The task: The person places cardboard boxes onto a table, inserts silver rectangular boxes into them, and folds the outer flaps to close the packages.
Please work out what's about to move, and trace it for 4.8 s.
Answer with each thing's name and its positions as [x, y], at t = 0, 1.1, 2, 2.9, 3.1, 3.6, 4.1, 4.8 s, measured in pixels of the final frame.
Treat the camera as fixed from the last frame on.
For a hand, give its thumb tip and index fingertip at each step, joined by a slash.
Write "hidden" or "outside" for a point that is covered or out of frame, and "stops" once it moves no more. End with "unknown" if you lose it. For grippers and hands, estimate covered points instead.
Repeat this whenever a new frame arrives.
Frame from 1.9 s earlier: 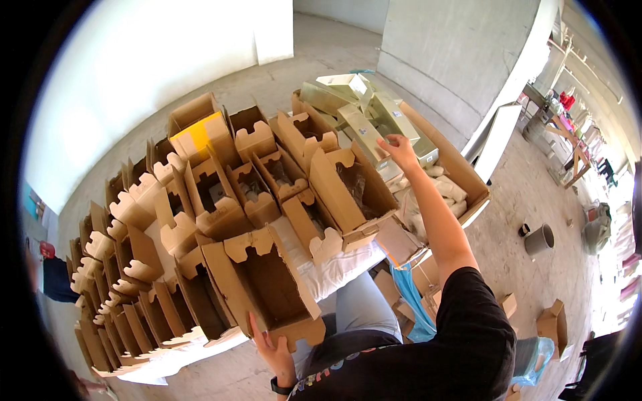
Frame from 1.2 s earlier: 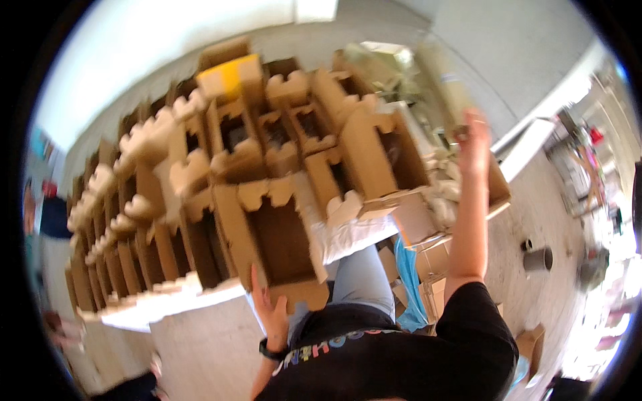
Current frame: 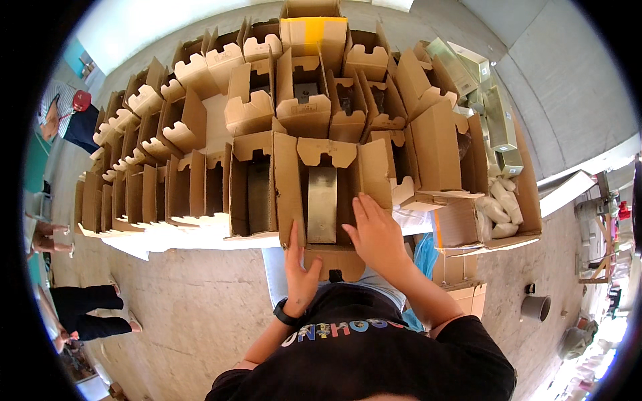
brown cardboard box with notched flaps: [329, 206] [331, 191] [327, 194] [327, 197] [344, 195] [340, 115] [171, 83] [197, 78]
left hand: [317, 260]/[295, 224] [328, 264]/[296, 222] [316, 242]/[296, 222] [361, 257]/[314, 229] [368, 266]/[323, 236] [361, 247]/[293, 233] [146, 147]/[133, 140] [191, 101]/[163, 94]
right hand: [345, 227]/[358, 199] [339, 197]/[332, 168] [396, 211]/[394, 196] [352, 232]/[359, 211] [364, 244]/[374, 221] [361, 243]/[383, 193] [278, 206]/[273, 157] [350, 211]/[346, 182]

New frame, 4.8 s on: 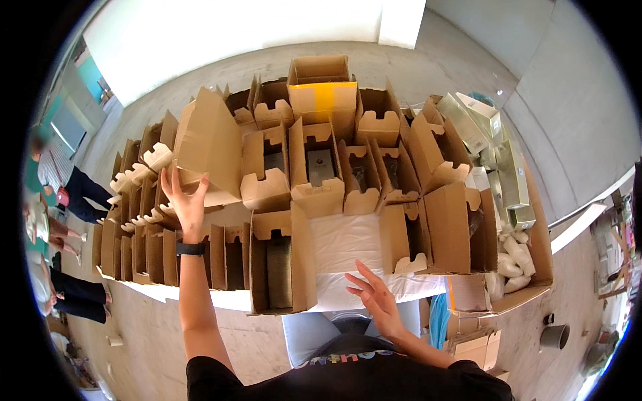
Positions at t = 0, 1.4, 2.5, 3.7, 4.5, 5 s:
brown cardboard box with notched flaps: [209, 148] [220, 184] stops
brown cardboard box with notched flaps: [378, 115] [380, 114] [418, 119] [354, 268] stops
left hand: [205, 176]/[176, 166] [327, 313]/[326, 290] [321, 307]/[320, 297] [338, 327]/[341, 313] [338, 315]/[318, 287] [343, 319]/[314, 286]
right hand: [363, 295]/[359, 267] [388, 132]/[383, 116] [492, 119]/[502, 113] [356, 325]/[354, 317] [349, 335]/[349, 309] [369, 314]/[382, 286]

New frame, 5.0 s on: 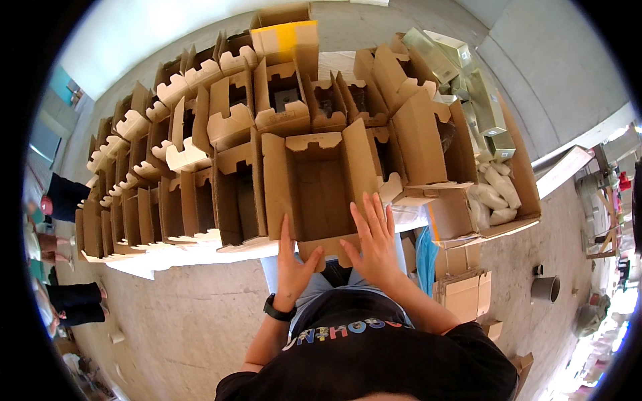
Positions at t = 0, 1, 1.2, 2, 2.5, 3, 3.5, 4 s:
silver rectangular box: [485, 102] [485, 102] [485, 102] [512, 94] [498, 104] [496, 129] stops
silver rectangular box: hidden hidden hidden [493, 125] [493, 125] [493, 125] [479, 117] [495, 100]
right hand: [346, 241]/[355, 206] [489, 125]/[505, 123] [478, 124]/[502, 127] [545, 137]/[537, 128] [503, 129]/[522, 123] [475, 142]/[490, 124] [470, 135]/[482, 124] [560, 175]/[543, 132]

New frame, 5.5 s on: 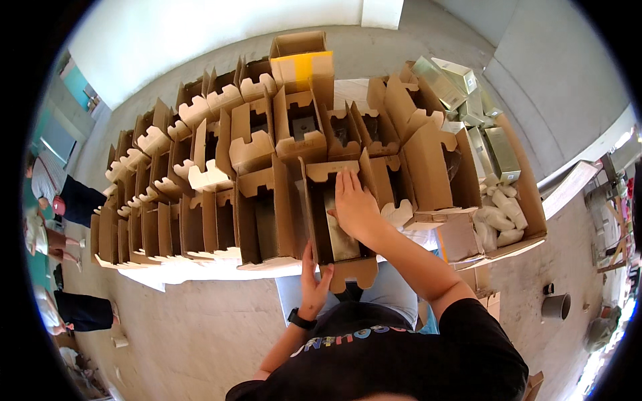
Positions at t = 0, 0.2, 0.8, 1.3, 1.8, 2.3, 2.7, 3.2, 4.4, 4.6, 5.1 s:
brown cardboard box with notched flaps: [338, 221] [343, 219] [342, 216] [339, 216] [343, 217] [341, 212] [340, 212] [341, 205] [349, 40] [352, 49] [360, 89]
left hand: [332, 266]/[311, 241] [329, 266]/[316, 240] [314, 251]/[316, 235] [326, 253]/[317, 233] [326, 255]/[317, 235] [320, 253]/[314, 234] [332, 260]/[317, 236] [346, 275]/[321, 239] [332, 292]/[332, 267] stops
right hand: [332, 213]/[343, 175] [337, 218]/[346, 181] [339, 219]/[346, 185] [353, 210]/[344, 185] [365, 275]/[380, 237] [356, 247]/[376, 219] [335, 258]/[358, 220] [323, 242]/[340, 202] [339, 41]/[348, 23] [344, 45]/[353, 32] [352, 73]/[360, 64]

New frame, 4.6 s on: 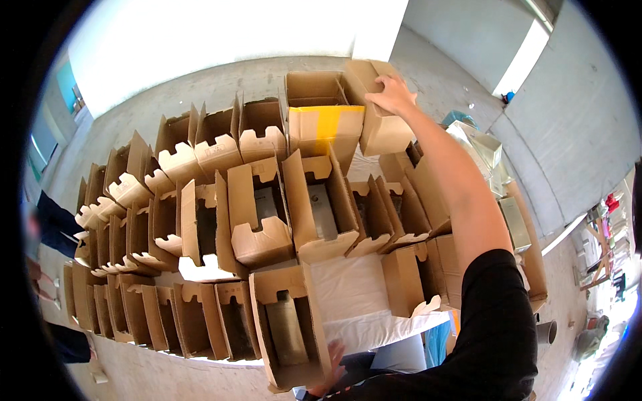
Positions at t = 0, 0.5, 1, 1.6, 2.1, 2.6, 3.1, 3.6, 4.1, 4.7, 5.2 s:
brown cardboard box with notched flaps: [381, 107] [377, 153] [378, 145] stops
cardboard box with yellow tape: [324, 115] [324, 115] [322, 119] [324, 108] [357, 54] [464, 308] [389, 341] [370, 323] [373, 328] [374, 321] [352, 309]
left hand: [344, 368]/[343, 347] [344, 369]/[344, 348] [345, 366]/[343, 347] [345, 356]/[338, 345] [341, 363]/[341, 342] [339, 358]/[341, 338] [347, 366]/[332, 348] [320, 391]/[334, 370] [354, 391]/[354, 376] [343, 386]/[336, 369] [337, 382]/[326, 364]
right hand: [368, 99]/[377, 82] [368, 131]/[376, 119] [332, 125]/[324, 106] [345, 76]/[342, 71] [425, 13]/[434, 7] [572, 205]/[579, 177] [407, 381]/[397, 377] [391, 392]/[383, 387] [388, 392]/[392, 368] [401, 363]/[418, 336] [457, 353]/[466, 345]

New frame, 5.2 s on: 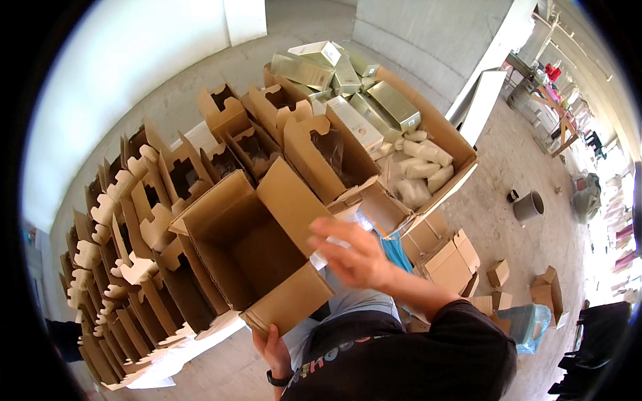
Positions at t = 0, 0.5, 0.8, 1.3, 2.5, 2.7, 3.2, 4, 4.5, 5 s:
cardboard box with yellow tape: [251, 251] [254, 246] [254, 250] [261, 248] [260, 250] [259, 249] [257, 247] [240, 252] [229, 262] [227, 263]
silvery white rectangular box: [355, 123] [351, 120] [350, 120] [391, 77] [255, 256] [254, 258] [255, 258] [373, 104] [347, 124] [347, 124]
left hand: [271, 325]/[257, 311] [272, 325]/[258, 311] [274, 327]/[260, 313] [277, 324]/[264, 311] [281, 323]/[273, 312] unknown
right hand: [328, 249]/[320, 235] [363, 157]/[364, 129] [361, 151]/[365, 126] [430, 109]/[418, 106] [275, 281]/[266, 259] [268, 279]/[258, 243] [266, 282]/[258, 243] [398, 109]/[403, 106] [373, 120]/[376, 109] [415, 116]/[423, 120]

